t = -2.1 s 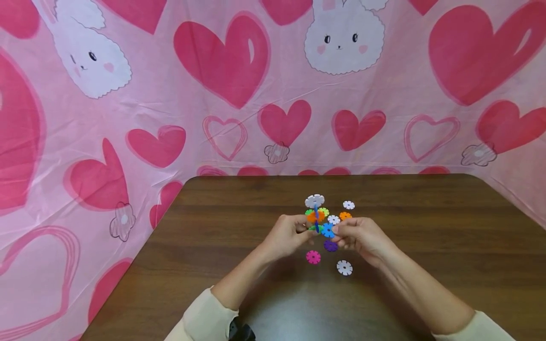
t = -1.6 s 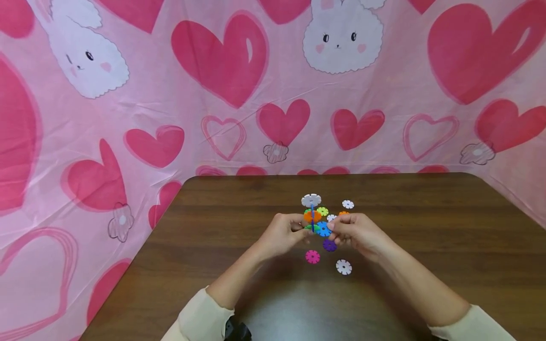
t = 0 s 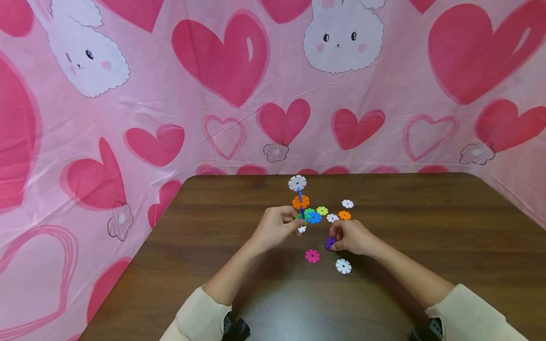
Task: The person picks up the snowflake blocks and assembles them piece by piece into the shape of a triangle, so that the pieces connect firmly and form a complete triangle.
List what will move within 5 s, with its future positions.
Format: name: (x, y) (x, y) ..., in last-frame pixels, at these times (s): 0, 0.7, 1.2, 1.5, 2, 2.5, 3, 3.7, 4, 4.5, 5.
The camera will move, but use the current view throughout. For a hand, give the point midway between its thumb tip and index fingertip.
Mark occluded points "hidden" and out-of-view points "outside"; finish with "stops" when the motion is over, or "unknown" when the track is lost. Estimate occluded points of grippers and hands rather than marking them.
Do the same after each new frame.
purple snowflake block: (330, 243) (330, 228) (330, 219) (329, 219) (328, 220) (328, 220) (326, 220) (321, 215) stops
right hand: (333, 246) (336, 231) (335, 221) (335, 220) (333, 219) (331, 221) (331, 217) (337, 229) (337, 236) (339, 236) (340, 229)

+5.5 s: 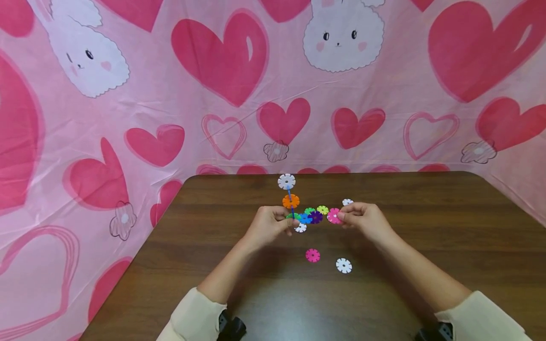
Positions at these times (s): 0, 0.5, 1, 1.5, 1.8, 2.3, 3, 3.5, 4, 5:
multicolored snowflake block assembly: (291, 203) (292, 206) (294, 209) (294, 214) (293, 213) (290, 204) (279, 196) stops
light blue snowflake block: (305, 219) (306, 221) (307, 222) (305, 227) (305, 225) (303, 218) (294, 210) (298, 210) (297, 209) (295, 215)
purple snowflake block: (316, 218) (317, 220) (317, 220) (316, 226) (317, 224) (314, 217) (304, 207) (308, 208) (307, 207) (305, 213)
light pink snowflake block: (334, 216) (330, 220) (329, 222) (327, 226) (327, 225) (324, 217) (314, 205) (318, 207) (317, 206) (318, 212)
magenta snowflake block: (313, 255) (313, 255) (313, 255) (313, 255) (313, 255) (313, 255) (313, 255) (315, 253) (316, 243) (331, 211)
left hand: (297, 226) (298, 227) (297, 227) (297, 227) (296, 228) (294, 224) (286, 217) (289, 219) (288, 217) (285, 222)
right hand: (340, 217) (335, 221) (334, 223) (333, 228) (331, 227) (331, 218) (312, 254) (314, 255) (318, 242) (338, 212)

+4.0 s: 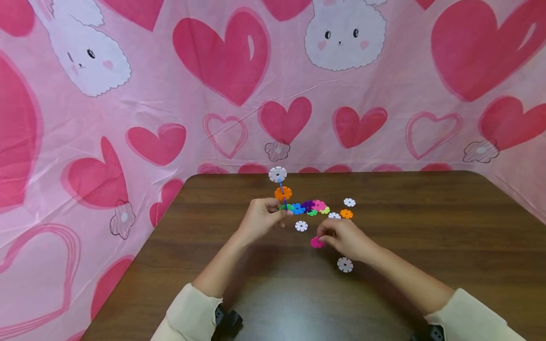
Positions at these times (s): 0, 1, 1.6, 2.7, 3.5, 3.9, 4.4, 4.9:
multicolored snowflake block assembly: (283, 194) (282, 198) (282, 198) (276, 198) (277, 198) (276, 195) (278, 194) (276, 169)
light blue snowflake block: (298, 208) (296, 214) (296, 213) (292, 214) (291, 215) (290, 213) (292, 211) (287, 190)
purple snowflake block: (308, 207) (306, 213) (306, 211) (304, 212) (303, 213) (301, 213) (303, 210) (300, 192)
light pink snowflake block: (318, 206) (318, 212) (317, 210) (315, 211) (314, 212) (313, 215) (314, 211) (311, 195)
magenta snowflake block: (317, 242) (332, 211) (330, 210) (326, 211) (324, 213) (323, 215) (325, 211) (323, 198)
left hand: (290, 217) (286, 221) (286, 220) (282, 219) (283, 220) (283, 216) (284, 215) (302, 201)
right hand: (319, 241) (339, 212) (337, 212) (332, 211) (330, 213) (328, 214) (331, 210) (328, 197)

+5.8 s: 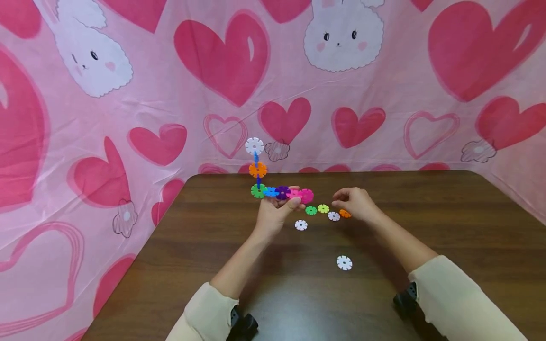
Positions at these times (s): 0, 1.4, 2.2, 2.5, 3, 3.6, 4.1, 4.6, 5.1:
multicolored snowflake block assembly: (258, 170) (260, 171) (257, 175) (259, 176) (261, 177) (266, 185) (267, 181) (263, 182) (256, 182)
light blue snowflake block: (270, 192) (271, 192) (269, 195) (270, 197) (274, 197) (278, 202) (277, 200) (274, 199) (269, 197)
purple snowflake block: (282, 192) (283, 193) (281, 195) (282, 196) (286, 197) (290, 201) (289, 200) (286, 198) (281, 197)
orange snowflake block: (345, 213) (346, 212) (334, 207) (330, 203) (323, 203) (322, 203) (321, 202) (318, 199) (315, 198)
left hand: (299, 193) (299, 193) (299, 196) (300, 197) (303, 200) (306, 203) (307, 203) (306, 201) (301, 197)
right hand: (335, 203) (349, 216) (339, 206) (336, 204) (328, 204) (328, 203) (327, 202) (323, 200) (324, 199)

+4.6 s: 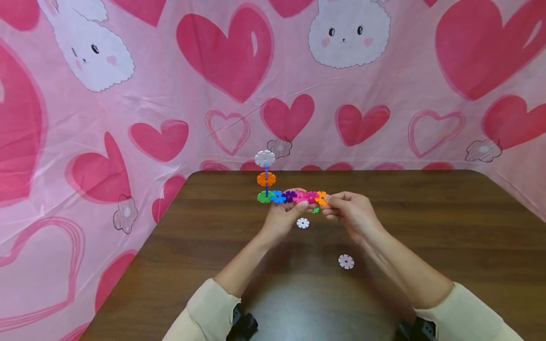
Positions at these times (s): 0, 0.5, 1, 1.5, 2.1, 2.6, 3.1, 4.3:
white snowflake block: (336, 215) (336, 215) (336, 215) (335, 213) (337, 216) (332, 208) (329, 203) (326, 204)
right hand: (326, 198) (327, 198) (334, 209) (336, 215) (341, 216) (338, 210) (336, 206) (329, 208)

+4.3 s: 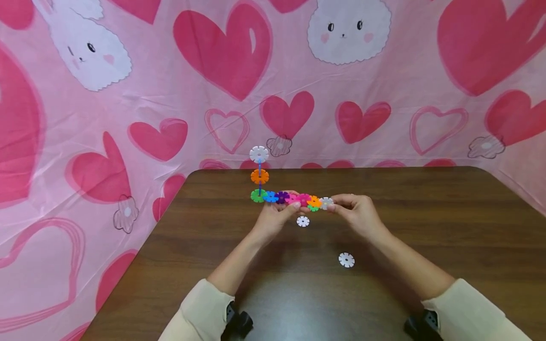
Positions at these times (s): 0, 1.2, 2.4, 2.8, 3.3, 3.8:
multicolored snowflake block assembly: (260, 177) (257, 176) (266, 188) (269, 196) (263, 191) (256, 190)
light blue snowflake block: (270, 197) (271, 194) (281, 204) (286, 208) (278, 205) (272, 200)
purple snowflake block: (282, 197) (284, 193) (292, 202) (297, 205) (289, 202) (281, 195)
light pink snowflake block: (293, 198) (295, 194) (303, 202) (308, 204) (298, 200) (289, 193)
magenta snowflake block: (304, 199) (306, 195) (315, 201) (319, 201) (309, 198) (298, 189)
orange snowflake block: (314, 202) (317, 197) (326, 202) (329, 201) (318, 197) (307, 187)
white snowflake block: (326, 203) (328, 198) (338, 201) (341, 200) (328, 195) (315, 184)
left hand: (303, 201) (302, 201) (262, 166) (263, 169) (258, 166) (248, 164)
right hand: (329, 206) (332, 200) (340, 202) (345, 201) (341, 229) (347, 262)

